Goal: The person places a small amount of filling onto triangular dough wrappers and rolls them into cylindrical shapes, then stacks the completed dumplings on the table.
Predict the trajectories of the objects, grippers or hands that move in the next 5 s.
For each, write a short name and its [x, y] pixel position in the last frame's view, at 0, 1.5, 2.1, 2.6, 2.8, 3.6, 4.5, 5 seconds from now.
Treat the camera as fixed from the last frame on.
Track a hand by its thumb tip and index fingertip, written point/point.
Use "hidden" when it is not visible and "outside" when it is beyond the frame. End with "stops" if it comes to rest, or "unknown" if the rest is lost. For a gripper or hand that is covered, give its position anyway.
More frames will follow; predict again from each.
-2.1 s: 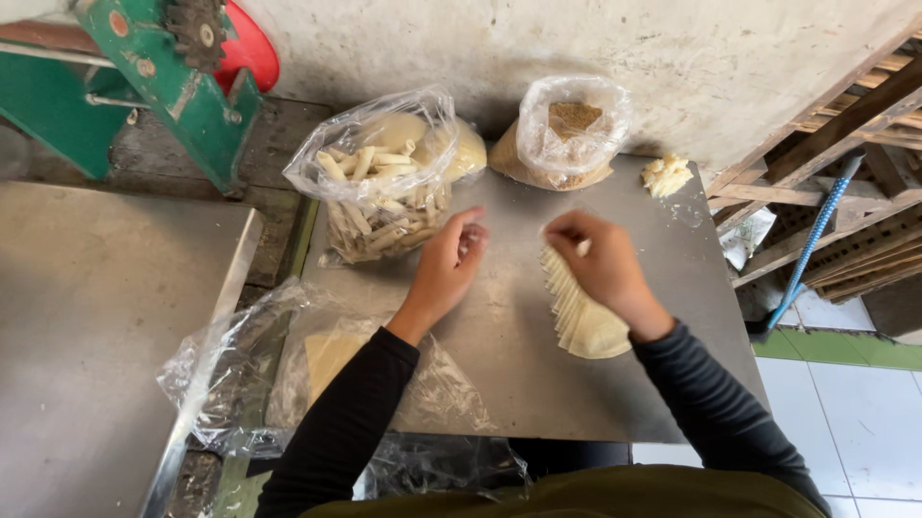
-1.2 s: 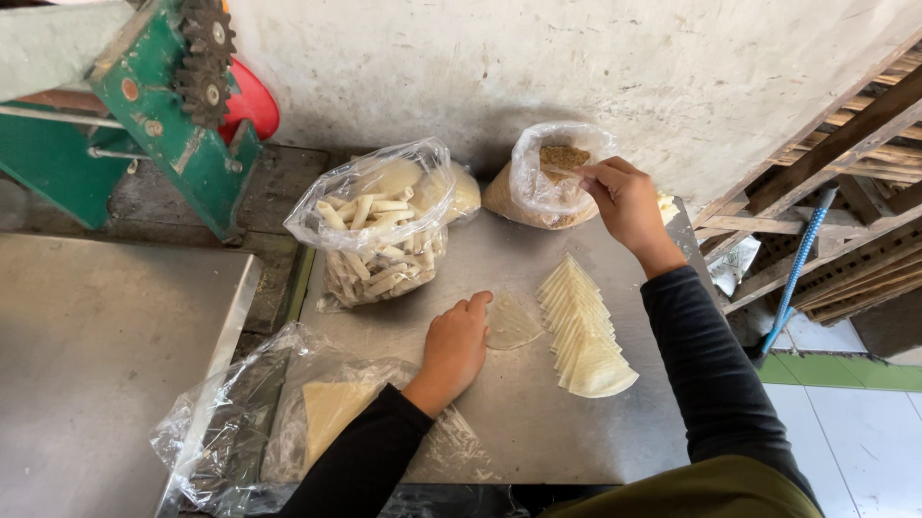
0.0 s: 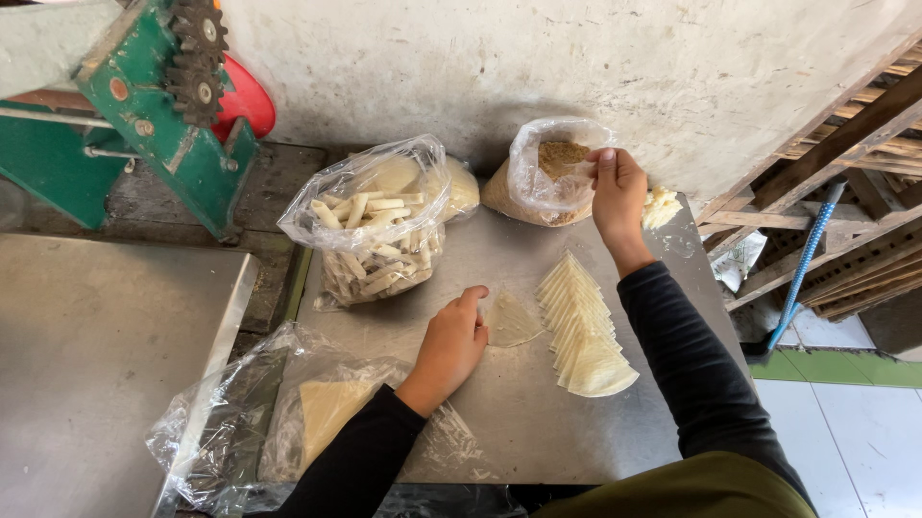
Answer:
small clear plastic spoon: [576, 167] [528, 322] [540, 329] [542, 327] [530, 327] hidden hidden hidden
left hand: [483, 327]/[483, 291] [481, 335]/[478, 303] [470, 320]/[477, 300] [469, 324]/[476, 296] [468, 323]/[475, 297] [480, 338]/[476, 295] [501, 337]/[486, 292] [500, 337]/[487, 293]
right hand: [608, 148]/[588, 161] [571, 308]/[549, 314] [589, 317]/[566, 323] [590, 317]/[568, 323] [574, 317]/[553, 323] [661, 235]/[634, 240] [541, 343]/[540, 335] [528, 336]/[527, 326]

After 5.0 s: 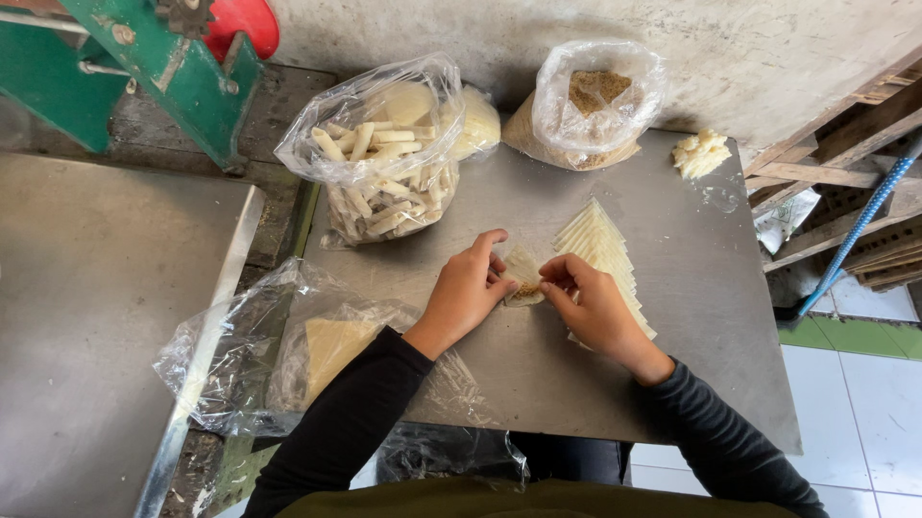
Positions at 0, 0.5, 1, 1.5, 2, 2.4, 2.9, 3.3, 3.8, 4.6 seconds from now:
triangular dough wrapper: [523, 281] [517, 276] [517, 280] [511, 273] [515, 269] [513, 283] [516, 261] [519, 265] [517, 260] [518, 302]
left hand: [515, 284]/[504, 236] [510, 279]/[503, 233] [504, 293]/[521, 261] [507, 288]/[508, 262] [507, 272]/[496, 238] [512, 285]/[515, 257] [508, 263]/[496, 233] [515, 272]/[517, 246] [512, 257]/[498, 234] [518, 309]/[512, 291]
right hand: [545, 284]/[545, 274] [530, 294]/[522, 281] [519, 304]/[513, 288] [521, 288]/[521, 285] [524, 280]/[532, 266] [528, 284]/[526, 280] [523, 267]/[534, 260] [534, 264]/[529, 259] [527, 259]/[536, 253] [528, 310]/[535, 303]

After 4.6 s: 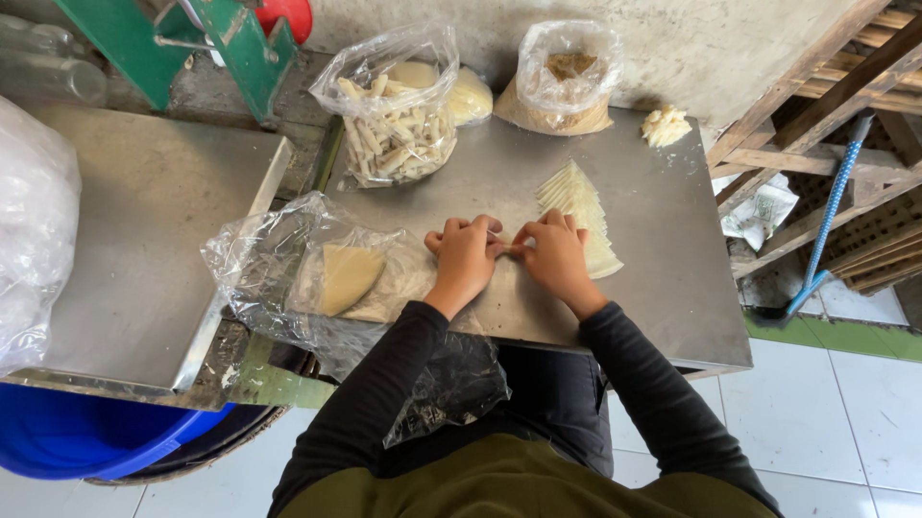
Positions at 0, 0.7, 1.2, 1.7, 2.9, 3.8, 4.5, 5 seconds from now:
triangular dough wrapper: [503, 243] [500, 234] [503, 240] [587, 306] [483, 309] [555, 380] [592, 393] [585, 387]
left hand: [503, 248]/[498, 232] [496, 215]/[472, 184] [499, 241]/[503, 217] [581, 316]/[580, 269] [480, 323]/[450, 275] [550, 378]/[536, 314] [593, 394]/[588, 400] [590, 395]/[590, 401]
right hand: [511, 250]/[518, 246] [502, 214]/[520, 189] [589, 262]/[596, 251] [592, 320]/[603, 293] [632, 289]/[626, 265] [604, 394]/[598, 386] [632, 378]/[606, 368] [630, 379]/[599, 369]

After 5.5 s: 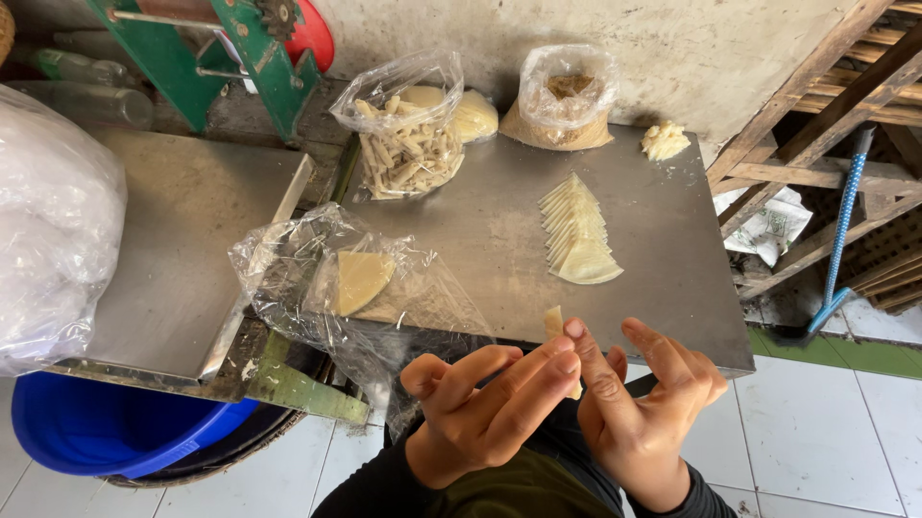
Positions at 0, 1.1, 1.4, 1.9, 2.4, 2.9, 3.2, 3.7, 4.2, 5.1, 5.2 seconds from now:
triangular dough wrapper: [562, 350] [574, 324] [505, 207] hidden hidden hidden hidden hidden hidden hidden hidden
triangular dough wrapper: [588, 263] [588, 263] [588, 263] [588, 263] [571, 256] [523, 243] [507, 237] [512, 252] stops
small clear plastic spoon: hidden hidden hidden hidden hidden hidden hidden [565, 90] [564, 76] [587, 105] [573, 156]
left hand: [570, 370]/[571, 356] [574, 333]/[549, 270] [508, 221]/[476, 177] [458, 135]/[461, 102] [550, 266]/[557, 250] [493, 232]/[491, 225] [489, 231]/[474, 222] [493, 245]/[487, 224] [485, 242]/[481, 223] stops
right hand: [613, 347]/[576, 328] [590, 360]/[582, 322] [610, 344]/[617, 312] [637, 310]/[642, 287] [587, 252]/[587, 249] [530, 213]/[528, 210] [524, 189]/[524, 184] [569, 87]/[578, 89] [579, 65]/[576, 66] [632, 106]/[616, 106] [623, 153]/[607, 154]

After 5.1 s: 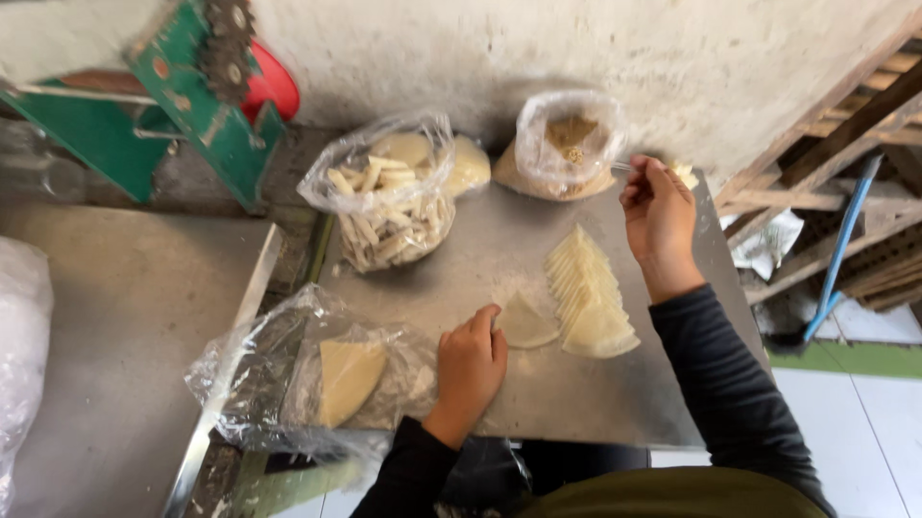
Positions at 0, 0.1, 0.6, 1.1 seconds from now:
small clear plastic spoon: [605, 164] [593, 224] [546, 322] [542, 331]
right hand: [656, 166]/[639, 167] [652, 222]/[634, 224] [589, 314]/[571, 315] [582, 326]/[563, 325]

